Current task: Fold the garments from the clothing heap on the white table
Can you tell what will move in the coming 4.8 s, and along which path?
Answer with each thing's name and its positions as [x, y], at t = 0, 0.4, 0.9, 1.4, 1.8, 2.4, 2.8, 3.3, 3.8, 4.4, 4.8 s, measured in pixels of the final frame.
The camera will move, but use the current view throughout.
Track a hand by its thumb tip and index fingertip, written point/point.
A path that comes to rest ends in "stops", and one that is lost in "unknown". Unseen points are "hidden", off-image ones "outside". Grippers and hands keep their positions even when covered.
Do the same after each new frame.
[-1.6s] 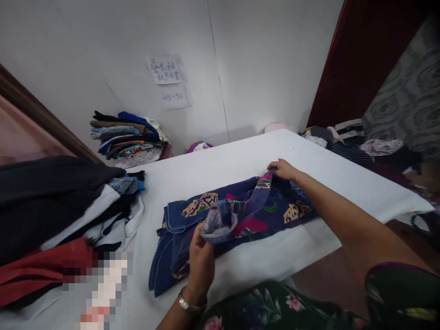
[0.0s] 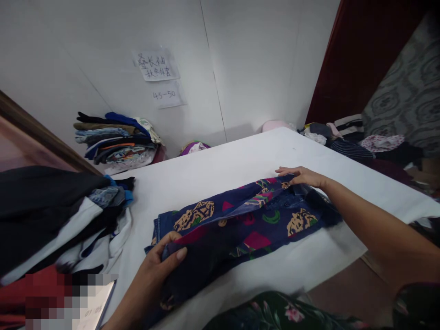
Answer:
navy patterned denim-trimmed shirt: [244, 227] [237, 232] [236, 231] [234, 229] [231, 231] [235, 227] stops
left hand: [188, 246]/[182, 244] [182, 216]/[180, 217] [186, 212]/[178, 214] [184, 209]/[172, 212] [187, 206]/[179, 197] [211, 229]/[208, 212] [212, 229]/[208, 212] [212, 230]/[210, 214] [205, 227]/[208, 224] [203, 227]/[206, 226] [201, 225]/[204, 220]
right hand: [287, 184]/[277, 178] [284, 182]/[283, 181] [277, 180]/[278, 178] [279, 173]/[280, 171] [275, 171]/[276, 164] [265, 196]/[264, 184] [301, 200]/[303, 187] [307, 216]/[305, 207] [279, 194]/[270, 185] [270, 194]/[263, 185] [259, 202]/[256, 197]

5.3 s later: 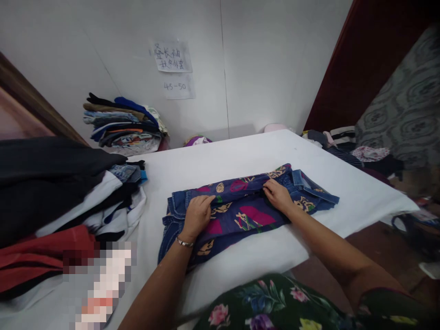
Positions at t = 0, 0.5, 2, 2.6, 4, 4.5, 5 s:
navy patterned denim-trimmed shirt: [243, 208] [243, 210] [264, 206] [259, 206] [248, 204] [235, 205] [232, 205]
left hand: [208, 205]/[215, 197] [204, 210]/[212, 205] [177, 205]/[171, 213] [189, 212]/[180, 196] [180, 217]/[180, 212] [195, 207]/[199, 200] [193, 205]/[195, 205]
right hand: [264, 189]/[261, 190] [270, 199]/[266, 201] [236, 194]/[235, 181] [228, 215]/[224, 200] [259, 208]/[256, 202] [286, 178]/[280, 174] [282, 170]/[277, 165]

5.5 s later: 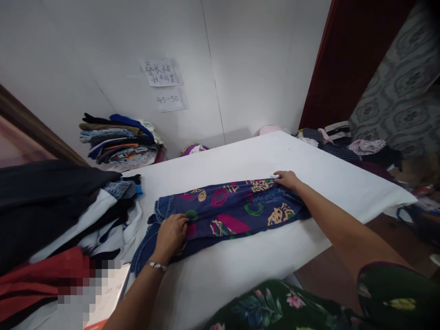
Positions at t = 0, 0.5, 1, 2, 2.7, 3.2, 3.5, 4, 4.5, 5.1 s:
navy patterned denim-trimmed shirt: [227, 213] [227, 212] [232, 212] [253, 208] [255, 206] [266, 200] [270, 197] [267, 200] stops
left hand: [186, 222]/[189, 221] [186, 225]/[190, 224] [189, 228]/[192, 228] [171, 208]/[168, 214] [214, 182]/[207, 173] [242, 187]/[240, 178] [260, 197]/[252, 184] [271, 202]/[259, 190] [258, 199]/[249, 190] [259, 200]/[252, 191]
right hand: [275, 179]/[273, 174] [261, 179]/[258, 170] [238, 195]/[235, 183] [204, 226]/[203, 213] [220, 180]/[205, 178] unknown

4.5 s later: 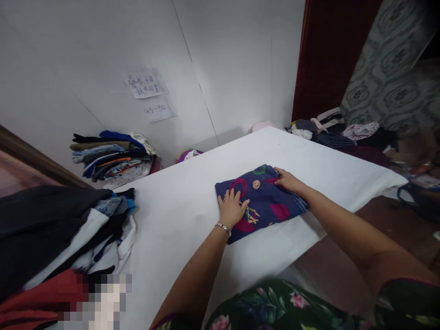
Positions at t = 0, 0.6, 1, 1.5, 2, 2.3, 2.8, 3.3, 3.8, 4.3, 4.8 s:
navy patterned denim-trimmed shirt: [259, 201] [261, 200] [260, 201] [260, 201] [260, 200] [257, 203] [243, 210] stops
left hand: [248, 200]/[240, 192] [250, 201]/[243, 192] [250, 202]/[243, 193] [239, 198]/[232, 191] [228, 198]/[223, 198] [227, 197]/[223, 192] [214, 209]/[209, 205] [215, 209]/[208, 206] [212, 208]/[212, 204] [209, 212]/[205, 201] [208, 212]/[207, 206]
right hand: [275, 183]/[272, 168] [278, 184]/[275, 172] [254, 186]/[253, 174] [256, 187]/[257, 177] [303, 183]/[304, 178] [293, 193]/[292, 181] [264, 196]/[253, 186] [250, 217]/[248, 203] [258, 243]/[256, 241] [259, 223]/[254, 228] [253, 224]/[253, 214]

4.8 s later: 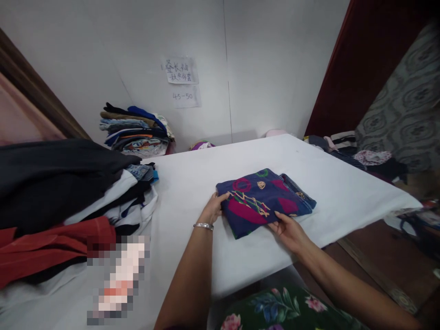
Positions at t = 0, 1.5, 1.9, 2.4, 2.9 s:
navy patterned denim-trimmed shirt: [262, 199] [259, 197] [287, 165] [335, 168] [334, 172]
left hand: [232, 193]/[227, 190] [220, 189]/[223, 189] [225, 192]/[226, 190] [230, 193]/[227, 192] [231, 194]/[227, 193]
right hand: [273, 212]/[272, 204] [285, 186]/[279, 185] [307, 156]/[303, 153] [356, 167]/[352, 165] [350, 175]/[357, 173]

